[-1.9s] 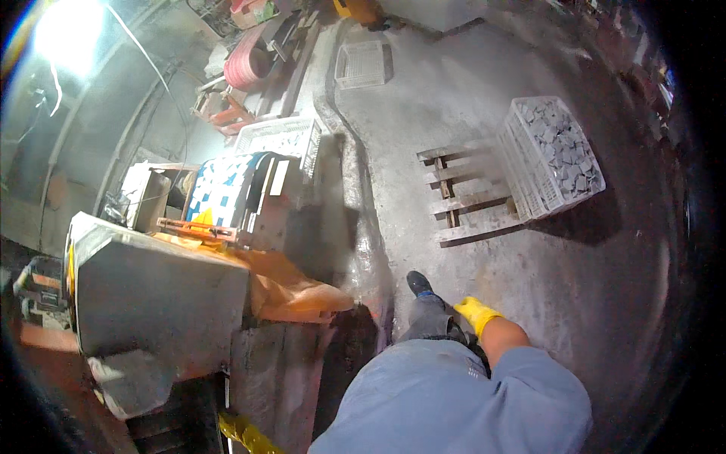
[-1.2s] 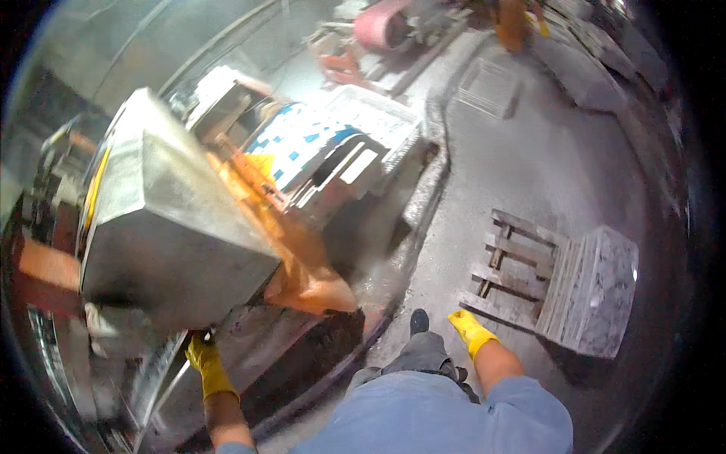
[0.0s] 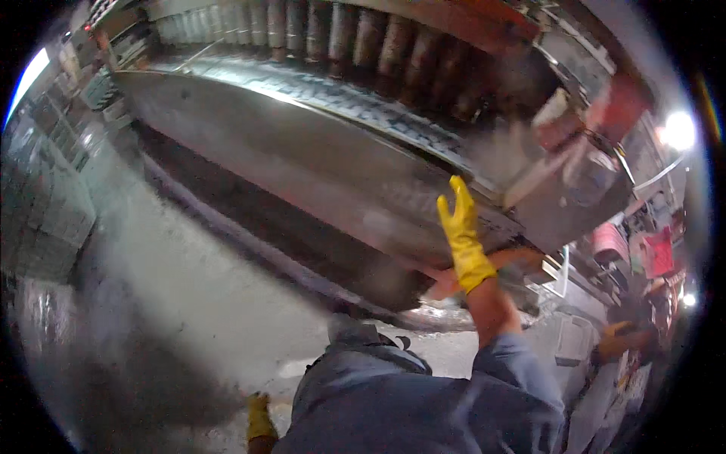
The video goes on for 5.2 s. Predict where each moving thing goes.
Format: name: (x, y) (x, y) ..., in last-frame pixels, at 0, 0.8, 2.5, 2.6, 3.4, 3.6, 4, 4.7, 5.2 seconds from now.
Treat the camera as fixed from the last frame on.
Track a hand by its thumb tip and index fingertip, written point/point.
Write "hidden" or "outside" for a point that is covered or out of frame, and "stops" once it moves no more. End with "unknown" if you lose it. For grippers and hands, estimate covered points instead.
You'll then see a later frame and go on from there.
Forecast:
long metal splash guard panel: (312, 162) (312, 162) (312, 162) (312, 162) (148, 98) (139, 99) (132, 93) stops
left hand: (265, 393)/(256, 392) (205, 320)/(200, 318) (117, 244)/(118, 248) (116, 241)/(117, 245) (96, 194)/(97, 197) (102, 197)/(102, 202) (92, 193)/(93, 197) (131, 73)/(133, 68) (156, 75)/(158, 74)
right hand: (442, 206)/(455, 189) (266, 116)/(278, 94) (164, 87)/(166, 75) (158, 86)/(161, 74) (158, 81)/(165, 77) (147, 84)/(155, 82) (133, 84)/(140, 82) (143, 74)/(146, 73) (141, 78)/(144, 76)

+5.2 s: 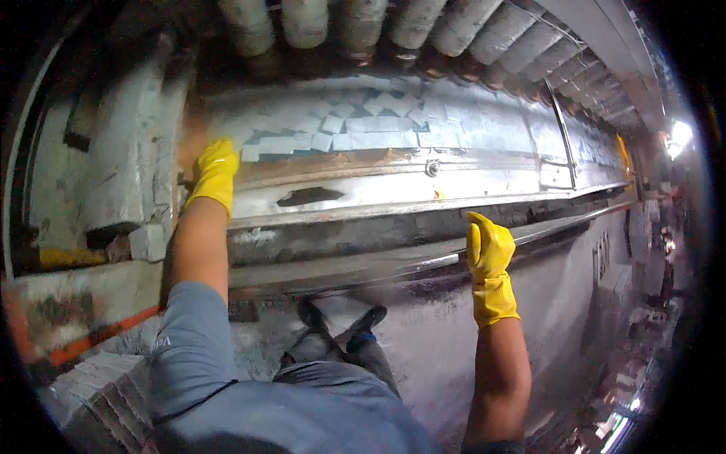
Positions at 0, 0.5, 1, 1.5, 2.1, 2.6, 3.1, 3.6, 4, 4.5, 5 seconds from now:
long metal splash guard panel: (414, 267) (414, 266) (407, 260) (416, 261) (395, 257) (416, 251) (412, 254) (429, 251) (436, 261) (438, 260) (460, 251)
left hand: (234, 149)/(228, 142) (242, 164)/(241, 143) (267, 192)/(255, 168) (237, 237)/(224, 241) (210, 224)/(197, 223) (192, 219)/(181, 216) (198, 213)/(184, 212) (207, 216)/(194, 218) (204, 222)/(192, 223) (200, 220)/(190, 222) (192, 220)/(181, 222)
right hand: (470, 226)/(473, 214) (475, 224)/(475, 214) (473, 220)/(474, 210) (465, 212)/(469, 203) (499, 185)/(507, 188) (487, 184)/(500, 180) (498, 178)/(508, 179) (511, 176)/(528, 170) (508, 185)/(523, 180) (510, 189)/(520, 186) (526, 198)/(528, 187)

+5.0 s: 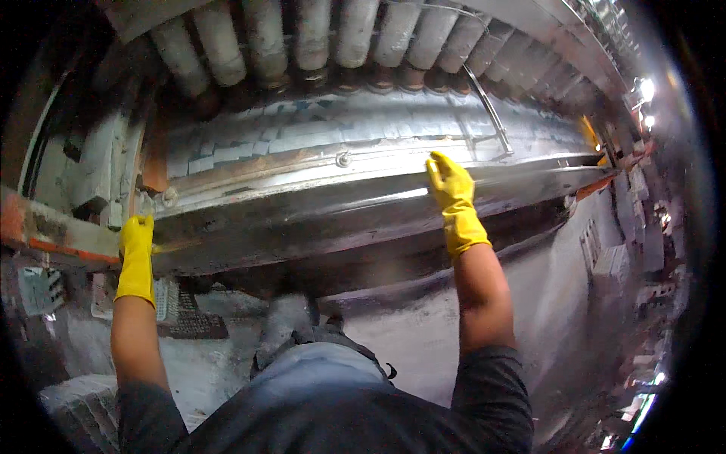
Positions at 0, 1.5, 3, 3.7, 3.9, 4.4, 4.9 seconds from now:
long metal splash guard panel: (352, 218) (425, 202) (404, 210) (406, 207) (406, 208) (407, 208) (430, 202)
left hand: (149, 217)/(142, 221) (368, 154)/(372, 140) (268, 243)/(264, 224) (268, 241)/(267, 221) (260, 241)/(262, 217) (332, 224)/(341, 194) (386, 157)/(381, 135)
right hand: (428, 162)/(433, 154) (452, 167)/(455, 167) (450, 162)/(455, 164) (451, 162)/(455, 163) (451, 163)/(453, 164) (452, 165)/(456, 165) (454, 169)/(456, 165)

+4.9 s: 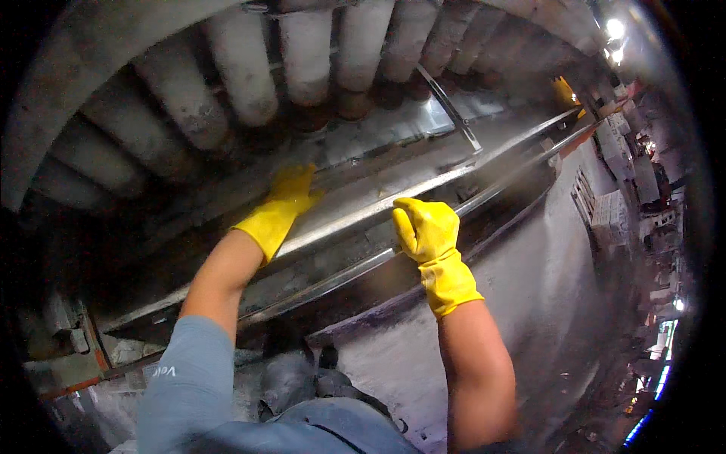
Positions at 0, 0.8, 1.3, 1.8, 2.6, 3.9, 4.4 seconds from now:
long metal splash guard panel: (372, 263) (384, 259) (385, 260) (377, 258) (360, 266) (305, 288) (305, 288)
left hand: (322, 192)/(311, 165) (344, 168)/(329, 140) (324, 162)/(313, 137) (317, 189)/(306, 160) (301, 201)/(292, 171) (123, 314)/(113, 311) (126, 313)/(116, 310)
right hand: (397, 210)/(400, 201) (396, 218)/(401, 204) (398, 216)/(401, 203) (394, 216)/(400, 202) (399, 210)/(401, 200) (394, 182)/(407, 180) (385, 175)/(400, 173)

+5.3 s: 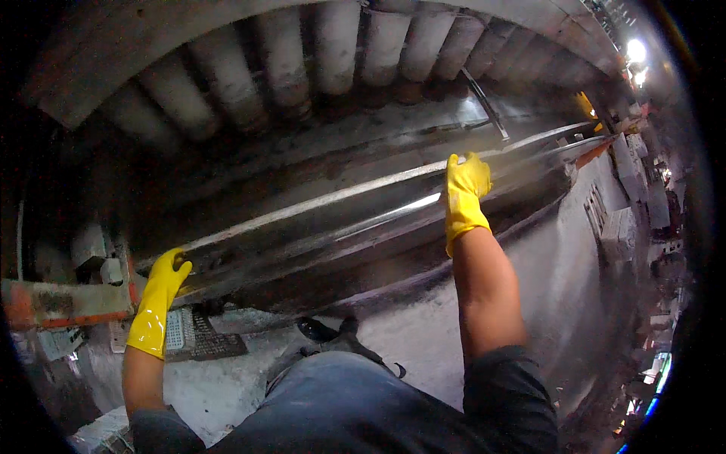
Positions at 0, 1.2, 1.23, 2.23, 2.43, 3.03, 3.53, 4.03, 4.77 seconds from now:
long metal splash guard panel: (369, 229) (415, 229) (417, 228) (418, 226) (417, 227) (406, 226) (368, 231) (321, 246) (310, 249)
left hand: (189, 263)/(180, 248) (360, 163)/(356, 139) (360, 164)/(356, 139) (360, 168)/(353, 137) (355, 179)/(347, 148) (324, 192)/(323, 161) (185, 267)/(174, 247) (176, 265)/(164, 252) (172, 257)/(161, 254)

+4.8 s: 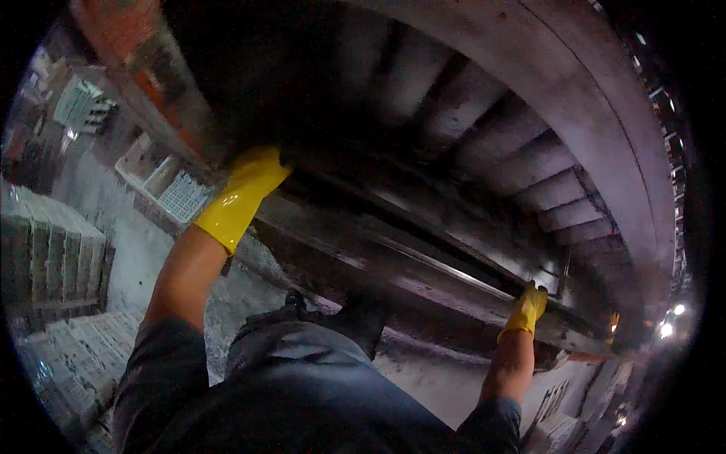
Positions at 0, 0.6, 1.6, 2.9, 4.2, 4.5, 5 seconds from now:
long metal splash guard panel: (403, 263) (399, 259) (401, 265) (438, 279) (441, 284) (428, 276) (411, 259)
left hand: (291, 164)/(278, 151) (299, 165)/(285, 155) (297, 174)/(285, 155) (289, 159)/(283, 145) (294, 160)/(284, 146) (290, 160)/(275, 143) (297, 145)/(290, 130)
right hand: (531, 280)/(538, 286) (525, 270)/(529, 280) (516, 275)/(520, 282) stops

